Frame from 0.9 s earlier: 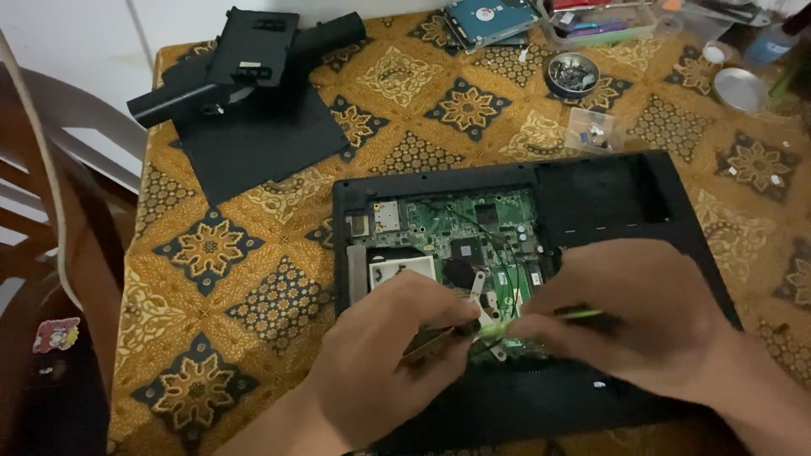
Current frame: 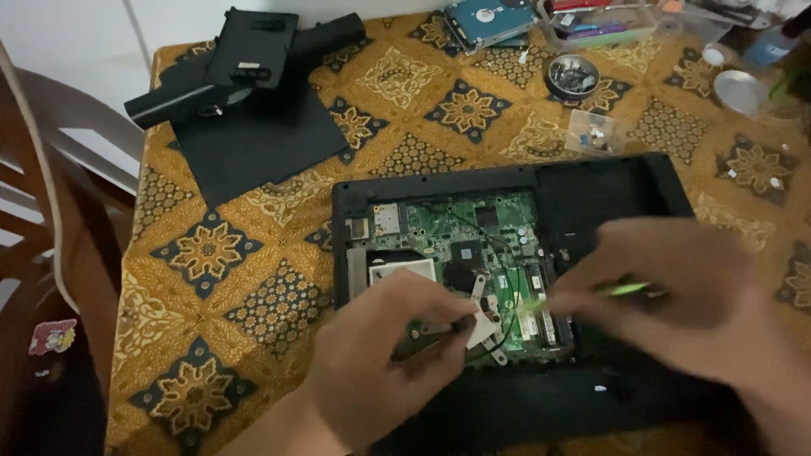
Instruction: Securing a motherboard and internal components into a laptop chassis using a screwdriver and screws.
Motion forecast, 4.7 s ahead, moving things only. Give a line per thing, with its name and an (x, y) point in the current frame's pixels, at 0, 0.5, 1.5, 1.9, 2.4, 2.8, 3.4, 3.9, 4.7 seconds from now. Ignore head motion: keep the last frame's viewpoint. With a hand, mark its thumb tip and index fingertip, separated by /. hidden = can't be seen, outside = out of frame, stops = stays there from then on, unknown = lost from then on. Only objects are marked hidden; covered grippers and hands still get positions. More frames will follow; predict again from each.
green screwdriver: (598, 294) hidden hidden hidden hidden hidden hidden hidden (780, 191)
small white screw tray: (402, 274) (402, 274) (402, 274) (402, 274) (402, 274) (408, 288) (442, 216) (506, 121) (518, 121)
small dark laptop component: (460, 324) (471, 327) (427, 134) (435, 86) (466, 95) stops
left hand: (463, 338)/(459, 305) (470, 332)/(463, 303) (436, 150)/(445, 125) (438, 102)/(443, 91) (427, 182)/(420, 174) (413, 326)/(419, 271) (443, 250)/(459, 203) (501, 140)/(504, 113) (408, 248)/(414, 211)
right hand: (568, 295)/(582, 291) outside/(807, 132) (687, 156)/(718, 157) (688, 152)/(715, 155) (697, 152)/(720, 148) (682, 154)/(709, 158) (685, 153)/(702, 163) (654, 142)/(663, 148) (599, 158)/(590, 131)

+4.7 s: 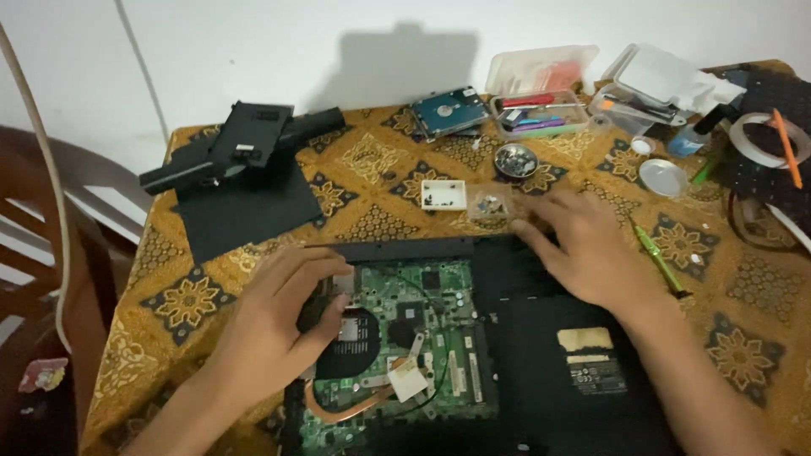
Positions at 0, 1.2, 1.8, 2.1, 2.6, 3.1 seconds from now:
left hand: (341, 304)/(347, 272) (330, 289)/(343, 259) (318, 278)/(324, 247) (310, 277)/(324, 251) (314, 274)/(325, 249) (325, 269)/(335, 243)
right hand: (522, 227)/(518, 203) (552, 245)/(564, 233) (551, 229)/(572, 228) (556, 226)/(579, 229) (560, 225)/(579, 232) (558, 225)/(580, 238)

